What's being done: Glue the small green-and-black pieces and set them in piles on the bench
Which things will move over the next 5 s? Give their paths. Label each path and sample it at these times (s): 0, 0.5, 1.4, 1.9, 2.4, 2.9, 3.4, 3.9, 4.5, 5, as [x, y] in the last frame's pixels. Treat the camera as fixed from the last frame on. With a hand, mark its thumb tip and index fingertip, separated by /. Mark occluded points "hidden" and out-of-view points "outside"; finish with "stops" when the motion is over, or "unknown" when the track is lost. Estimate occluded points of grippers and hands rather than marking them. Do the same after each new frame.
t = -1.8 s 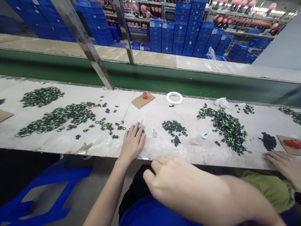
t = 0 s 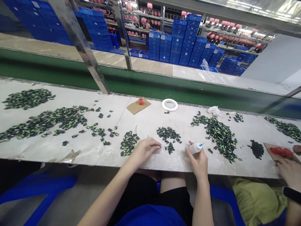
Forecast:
glue bottle with blue tip: [195, 148] [188, 153] [175, 154] [174, 154] [174, 154] [182, 154] [190, 147] stops
small green-and-black piece: [160, 148] [160, 152] [160, 151] [160, 151] [160, 151] [160, 151] hidden hidden [161, 152] [164, 153]
left hand: [157, 145]/[161, 147] [157, 152]/[159, 146] [157, 151]/[159, 149] [157, 151]/[158, 150] [157, 151]/[158, 150] [157, 151]/[159, 149] [165, 148]/[164, 149] [167, 152]/[172, 154] [157, 152]/[159, 152] [162, 153]/[164, 152]
right hand: [186, 149]/[190, 145] [183, 154]/[187, 153] [175, 152]/[176, 158] [174, 152]/[175, 158] [174, 152]/[176, 159] [182, 152]/[181, 156] [185, 146]/[196, 143] [172, 156]/[171, 154] [168, 152]/[164, 152] [166, 154]/[164, 153]

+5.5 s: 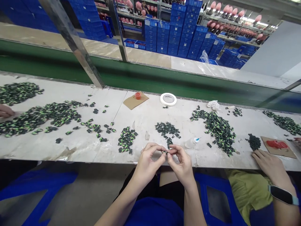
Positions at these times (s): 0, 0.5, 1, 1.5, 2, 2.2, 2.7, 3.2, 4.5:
glue bottle with blue tip: [192, 143] [192, 143] [192, 143] [193, 149] [196, 152] [188, 151] [177, 150] [176, 150] [190, 145]
small green-and-black piece: [166, 153] [175, 155] [208, 145] [213, 150] stops
left hand: [164, 153]/[166, 152] [173, 155]/[171, 144] [137, 135]/[142, 135] [130, 138]/[140, 136] [160, 147]/[164, 150] [160, 147]/[162, 145] stops
right hand: [168, 155]/[168, 147] [175, 157]/[176, 150] [204, 145]/[210, 141] [186, 149]/[191, 146] [198, 150]/[194, 150] [191, 148]/[187, 155] [177, 148]/[178, 156] [177, 147]/[179, 157] [188, 145]/[190, 145]

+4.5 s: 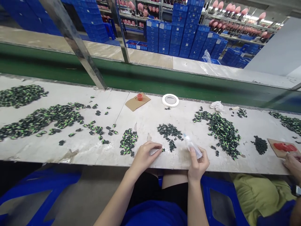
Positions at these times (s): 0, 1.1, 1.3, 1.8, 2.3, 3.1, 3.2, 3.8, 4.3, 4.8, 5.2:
glue bottle with blue tip: [193, 148] [191, 141] stops
small green-and-black piece: [163, 150] [163, 150] [163, 150] [168, 151] [169, 155] [172, 156] [174, 158] [161, 146] stops
tiny black insert piece: hidden [171, 148] [175, 151] [171, 151] [170, 155] [174, 163] [175, 164] [182, 182] stops
left hand: [161, 149]/[163, 148] [167, 151]/[169, 145] [162, 152]/[164, 149] [165, 151]/[168, 151] [167, 155]/[169, 155] [169, 157]/[173, 156] [171, 158]/[174, 156] [159, 148]/[160, 147] stops
right hand: [191, 148]/[193, 148] [174, 151]/[173, 152] [174, 152]/[175, 153] [172, 153]/[174, 147] [171, 156]/[171, 151] [174, 162]/[182, 146] [177, 162]/[188, 145] [184, 158]/[181, 154] [179, 154]/[175, 151] [181, 182]/[181, 183] [182, 182]/[182, 185]

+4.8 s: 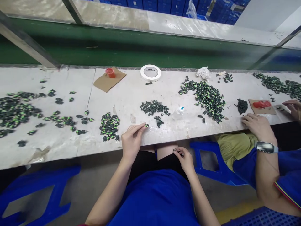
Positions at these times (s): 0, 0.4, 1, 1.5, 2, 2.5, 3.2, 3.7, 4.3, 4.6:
small green-and-black piece: [147, 126] [147, 125] [164, 146] [162, 145] [160, 145] [157, 142] [155, 139] [154, 135] [157, 136] [197, 118]
left hand: [145, 127]/[147, 124] [145, 127]/[146, 124] [160, 145]/[167, 143] [157, 144]/[166, 142] [156, 144]/[164, 142] [156, 144]/[160, 142] [154, 141]/[156, 139] [151, 136]/[156, 133] [155, 136]/[159, 134] [128, 130]/[133, 127]
right hand: [174, 150]/[174, 151] [175, 150]/[176, 152] [166, 148]/[165, 148] [164, 147]/[165, 149] [162, 148]/[161, 148] [159, 145]/[158, 138] [157, 141]/[155, 142] [157, 136]/[158, 128] [156, 137]/[160, 132] [196, 120]/[199, 118]

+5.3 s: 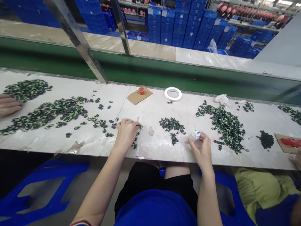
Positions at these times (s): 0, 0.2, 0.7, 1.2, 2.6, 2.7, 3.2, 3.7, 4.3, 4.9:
glue bottle with blue tip: [194, 136] [203, 140] [200, 147] [182, 143] [180, 143] [180, 143] [181, 144] [202, 138] [198, 133] [198, 133]
left hand: [137, 124]/[141, 127] [138, 123]/[142, 123] [160, 144]/[164, 141] [163, 143]/[164, 140] [162, 143]/[164, 140] [162, 143]/[164, 140] [163, 143]/[164, 141] [162, 140]/[165, 137] [166, 130]/[170, 130] [166, 129]/[170, 129]
right hand: [189, 140]/[196, 136] [196, 144]/[204, 142] [208, 146]/[199, 148] [182, 141]/[182, 147] [181, 139]/[181, 146] [180, 139]/[181, 147] [181, 139]/[182, 148] [199, 140]/[205, 140] [194, 142]/[209, 142] [172, 130]/[168, 131]

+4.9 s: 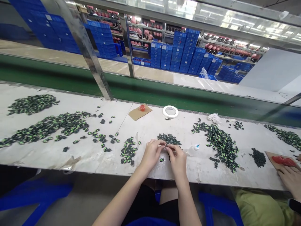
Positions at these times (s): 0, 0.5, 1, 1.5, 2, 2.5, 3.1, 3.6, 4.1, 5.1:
small green-and-black piece: [161, 160] [162, 159] [168, 160] [168, 160] [169, 161] [170, 163] [172, 166] [172, 165] [172, 166] [176, 171]
tiny black insert piece: [166, 145] [167, 157] [169, 160] hidden hidden hidden hidden hidden hidden hidden
left hand: [162, 146]/[166, 146] [160, 161]/[163, 161] [165, 160]/[168, 160] [167, 161]/[168, 153] [168, 163]/[170, 157] [166, 162]/[170, 163] [165, 164]/[174, 167] [167, 163]/[173, 166] [167, 163]/[174, 165] [167, 172]/[170, 164]
right hand: [168, 147]/[165, 148] [169, 158]/[167, 159] [169, 161]/[168, 162] [171, 165]/[174, 154] [171, 164]/[175, 158] [171, 164]/[177, 155] [171, 167]/[177, 159] [174, 170]/[178, 159] [173, 169]/[176, 160] [178, 175]/[179, 165]

